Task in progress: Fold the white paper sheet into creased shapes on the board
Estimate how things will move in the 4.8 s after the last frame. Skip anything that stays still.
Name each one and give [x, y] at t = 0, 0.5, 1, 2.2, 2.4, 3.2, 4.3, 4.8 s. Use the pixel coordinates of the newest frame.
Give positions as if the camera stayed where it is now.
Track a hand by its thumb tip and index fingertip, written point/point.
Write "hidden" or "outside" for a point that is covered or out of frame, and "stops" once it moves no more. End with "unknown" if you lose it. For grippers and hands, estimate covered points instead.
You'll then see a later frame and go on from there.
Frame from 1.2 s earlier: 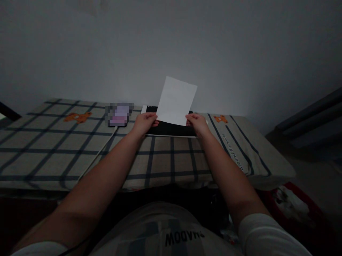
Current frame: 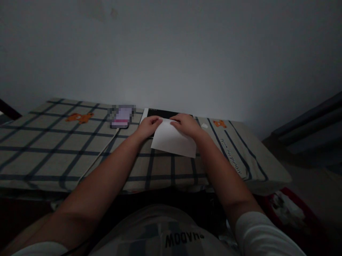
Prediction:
white paper sheet: [174, 138] [172, 141] [173, 141] [168, 140] stops
left hand: [162, 121]/[164, 122] [163, 121]/[164, 124] [167, 123]/[166, 125] [164, 125]/[165, 120] [167, 128]/[166, 130] [161, 124]/[162, 126] [165, 128]/[166, 129] [162, 126]/[163, 127]
right hand: [171, 123]/[169, 123] [169, 125]/[168, 128] [168, 123]/[168, 125] [172, 125]/[170, 127] [168, 126]/[167, 128] [181, 121]/[180, 124] [173, 127]/[173, 128] [183, 123]/[182, 124]

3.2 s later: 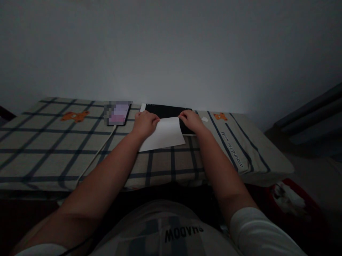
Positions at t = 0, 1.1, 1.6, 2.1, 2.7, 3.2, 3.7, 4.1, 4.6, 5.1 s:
white paper sheet: [164, 134] [166, 138] [165, 135] [165, 139] [166, 139] [167, 136] [171, 136] [169, 137] [172, 133] [172, 132]
left hand: [158, 120]/[160, 121] [163, 123]/[164, 124] [160, 122]/[161, 123] [163, 124]/[163, 125] [163, 123]/[162, 125] [158, 121]/[158, 122] [160, 123]/[160, 123] [163, 123]/[162, 125] [157, 120]/[157, 120] [152, 117]/[152, 118]
right hand: [179, 116]/[178, 118] [171, 122]/[171, 123] [181, 117]/[181, 118] [165, 123]/[166, 124] [164, 123]/[166, 124] [170, 119]/[169, 121] [170, 121]/[170, 121] [164, 122]/[164, 123] [170, 118]/[170, 120] [174, 116]/[173, 118]

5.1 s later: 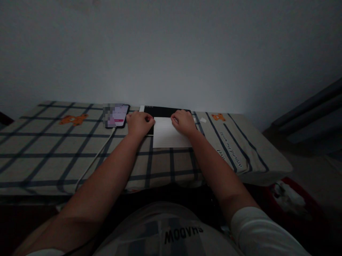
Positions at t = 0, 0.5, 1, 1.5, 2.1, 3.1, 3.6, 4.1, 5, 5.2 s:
white paper sheet: [172, 133] [171, 127] [168, 125] [166, 116] [166, 119] [168, 123] [168, 125] stops
left hand: [152, 119]/[151, 120] [157, 116]/[158, 115] [155, 117]/[156, 115] [153, 117]/[153, 114] [152, 116]/[152, 114] [152, 120]/[152, 112] [153, 114]/[153, 114] [153, 112]/[155, 111] [150, 111]/[150, 110] [149, 111]/[150, 111]
right hand: [172, 118]/[171, 120] [178, 113]/[176, 115] [166, 120]/[167, 119] [161, 128]/[161, 131] [161, 124]/[167, 126] [175, 111]/[178, 111] [172, 112]/[175, 114] [177, 109]/[180, 111] [177, 109]/[178, 112] [175, 111]/[177, 113]

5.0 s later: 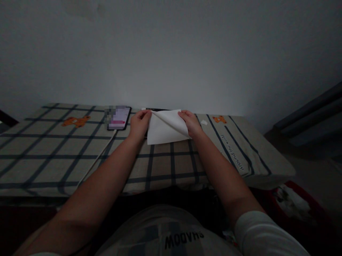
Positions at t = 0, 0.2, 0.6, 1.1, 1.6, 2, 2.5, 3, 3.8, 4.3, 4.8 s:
white paper sheet: [168, 127] [167, 127] [168, 126] [168, 126] [168, 126] [168, 126] [168, 128] [164, 130] [169, 136] [169, 137] [166, 129]
left hand: [151, 113]/[152, 112] [150, 113]/[151, 113] [150, 113]/[151, 114] [150, 114]/[150, 114] [150, 113]/[150, 114] [149, 114]/[150, 114] [153, 112]/[152, 114] [153, 113]/[152, 115] [160, 119]/[162, 118] [159, 119]/[161, 119] [153, 115]/[155, 116]
right hand: [178, 111]/[179, 114] [176, 113]/[178, 115] [180, 110]/[182, 113] [180, 109]/[182, 114] [180, 109]/[182, 113] [180, 109]/[182, 113] [177, 116]/[179, 118] [163, 117]/[161, 117] [162, 117]/[163, 119] [161, 118]/[162, 120] [171, 132]/[171, 134]

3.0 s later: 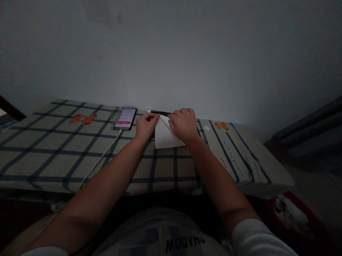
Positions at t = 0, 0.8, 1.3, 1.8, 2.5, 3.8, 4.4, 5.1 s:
white paper sheet: [169, 133] [173, 139] [173, 140] [171, 132] [180, 136] [173, 132] [169, 130] [168, 130]
left hand: [159, 116]/[158, 118] [166, 122]/[167, 121] [165, 122]/[166, 122] [159, 117]/[160, 119] [169, 128]/[169, 128] [171, 125]/[170, 121] [170, 121]/[169, 118] [169, 122]/[169, 118]
right hand: [169, 121]/[166, 120] [168, 120]/[168, 122] [167, 121]/[168, 123] [176, 135]/[175, 137] [184, 121]/[184, 124] [191, 124]/[191, 127] [188, 125]/[191, 131] [189, 126]/[192, 132]

